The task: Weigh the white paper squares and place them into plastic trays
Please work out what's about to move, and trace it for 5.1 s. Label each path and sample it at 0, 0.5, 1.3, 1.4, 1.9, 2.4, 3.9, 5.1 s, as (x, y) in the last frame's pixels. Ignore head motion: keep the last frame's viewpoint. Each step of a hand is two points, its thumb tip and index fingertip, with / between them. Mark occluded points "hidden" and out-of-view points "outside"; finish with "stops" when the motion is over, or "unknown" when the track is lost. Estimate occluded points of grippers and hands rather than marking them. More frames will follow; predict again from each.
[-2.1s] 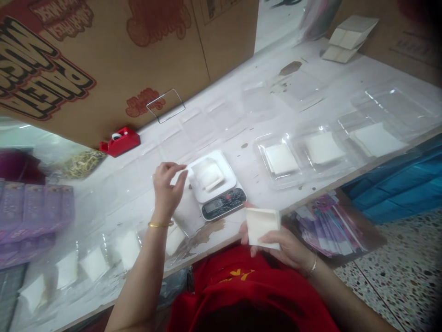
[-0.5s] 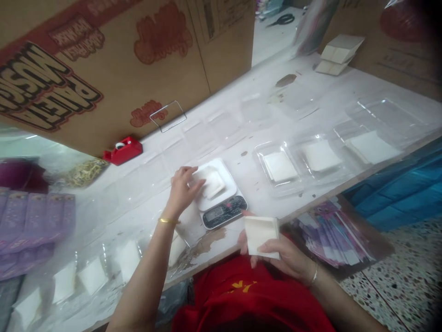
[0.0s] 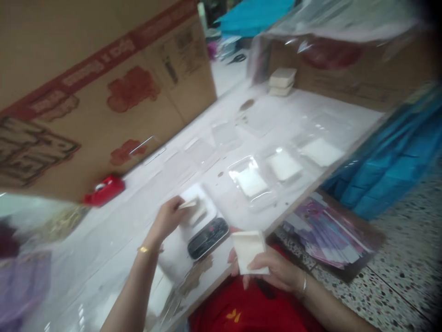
small stack of white paper squares: (194, 210) (315, 120) (331, 120) stops
stack of white paper squares: (250, 252) (322, 220) (313, 217) (298, 225) (247, 253) (230, 254) (248, 236) (231, 240)
left hand: (187, 208)/(184, 212) (316, 118)/(309, 111) (302, 210)/(310, 192) (285, 214)/(296, 203) (233, 248)/(242, 241) (220, 252)/(225, 248) (166, 204)/(168, 202) (222, 237)/(226, 228)
right hand: (249, 271)/(227, 234) (324, 234)/(291, 203) (305, 229)/(291, 218) (291, 237)/(280, 229) (236, 264)/(233, 267) (217, 267)/(217, 267) (243, 241)/(232, 223) (224, 250)/(221, 256)

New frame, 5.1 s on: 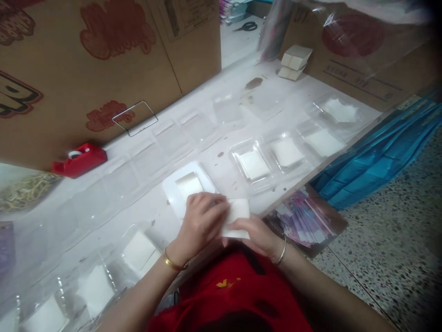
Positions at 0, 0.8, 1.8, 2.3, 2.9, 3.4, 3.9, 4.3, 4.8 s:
stack of white paper squares: (235, 217) (235, 218) (233, 217) (229, 215) (229, 215) (231, 208) (230, 207) (229, 210) (236, 215)
left hand: (225, 214)/(230, 206) (226, 217)/(226, 208) (226, 220)/(225, 208) (224, 221)/(223, 203) (222, 215)/(223, 204) (221, 210)/(225, 197) (219, 214)/(221, 212) (217, 212)/(222, 208) (180, 181)/(181, 183)
right hand: (227, 226)/(224, 232) (227, 227)/(226, 232) (225, 226)/(224, 228) (220, 223)/(220, 226) (222, 224)/(220, 227) (221, 216)/(219, 221) (217, 215)/(210, 199) (219, 219)/(216, 221) (229, 219)/(218, 209)

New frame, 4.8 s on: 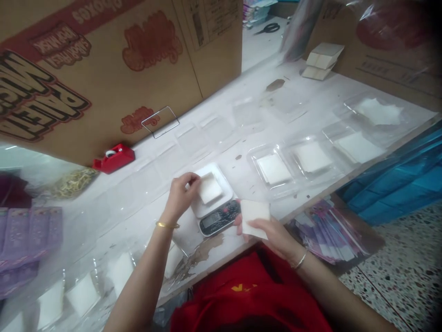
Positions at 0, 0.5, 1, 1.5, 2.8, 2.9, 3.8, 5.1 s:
stack of white paper squares: (255, 219) (264, 222) (264, 223) (258, 223) (264, 235) (264, 235) (261, 230) (272, 210)
left hand: (200, 181)/(200, 182) (187, 185)/(188, 184) (193, 185)/(195, 186) (206, 186)/(206, 194) (196, 190)/(196, 190) (198, 188)/(198, 188) (196, 186)/(197, 190) (203, 183)/(200, 186)
right hand: (247, 221)/(235, 211) (259, 220)/(247, 202) (259, 219)/(248, 201) (252, 218)/(241, 202) (262, 229)/(245, 209) (261, 228)/(244, 209) (259, 219)/(242, 208) (270, 217)/(250, 200)

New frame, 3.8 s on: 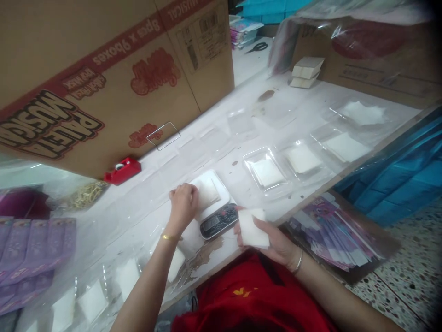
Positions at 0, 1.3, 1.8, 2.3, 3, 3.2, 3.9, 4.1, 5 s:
stack of white paper squares: (253, 228) (267, 207) (305, 175) (307, 168) (258, 227) (249, 235) (245, 238) (242, 233) (205, 196)
small stack of white paper squares: (206, 194) (207, 193) (271, 96) (271, 104) stops
left hand: (195, 191)/(196, 195) (202, 188)/(200, 191) (271, 97)/(268, 96) (288, 162)/(300, 139) (241, 222)/(250, 216) (241, 233)/(244, 230) (235, 237)/(244, 234) (230, 230)/(236, 234) (233, 221)/(233, 216)
right hand: (252, 218)/(238, 210) (263, 216)/(246, 202) (289, 174)/(273, 178) (287, 188)/(276, 186) (242, 240)/(244, 248) (237, 243)/(238, 245) (234, 245)/(234, 243) (233, 243)/(228, 236) (230, 229)/(226, 224)

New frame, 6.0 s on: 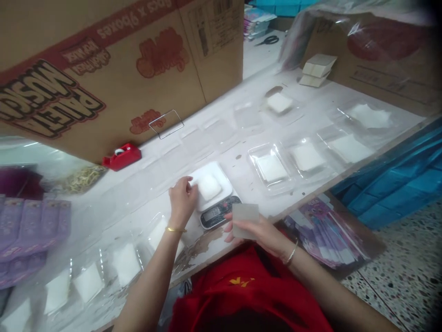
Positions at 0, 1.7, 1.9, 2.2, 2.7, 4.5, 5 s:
thick paper stack with grey cover: (318, 65) (312, 61) (305, 66) (300, 74) (282, 150) (243, 294) (222, 280)
right hand: (233, 221)/(227, 219) (324, 61)/(327, 57) (316, 51)/(322, 45) (303, 62)/(315, 50) (339, 117)/(298, 121) outside/(198, 323) outside/(195, 293)

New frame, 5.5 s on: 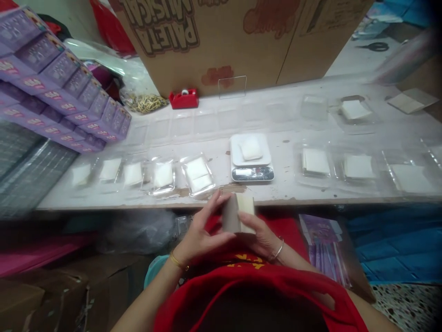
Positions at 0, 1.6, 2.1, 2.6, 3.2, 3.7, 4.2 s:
thick paper stack with grey cover: (238, 213) (220, 221) (249, 211) (252, 206) (249, 206) (252, 208) (251, 213)
left hand: (231, 235)/(219, 191) (227, 243)/(227, 211) (233, 228)/(241, 200) (240, 219)/(248, 202) (232, 210)/(242, 202) (252, 227)/(252, 209) (252, 244)/(262, 211)

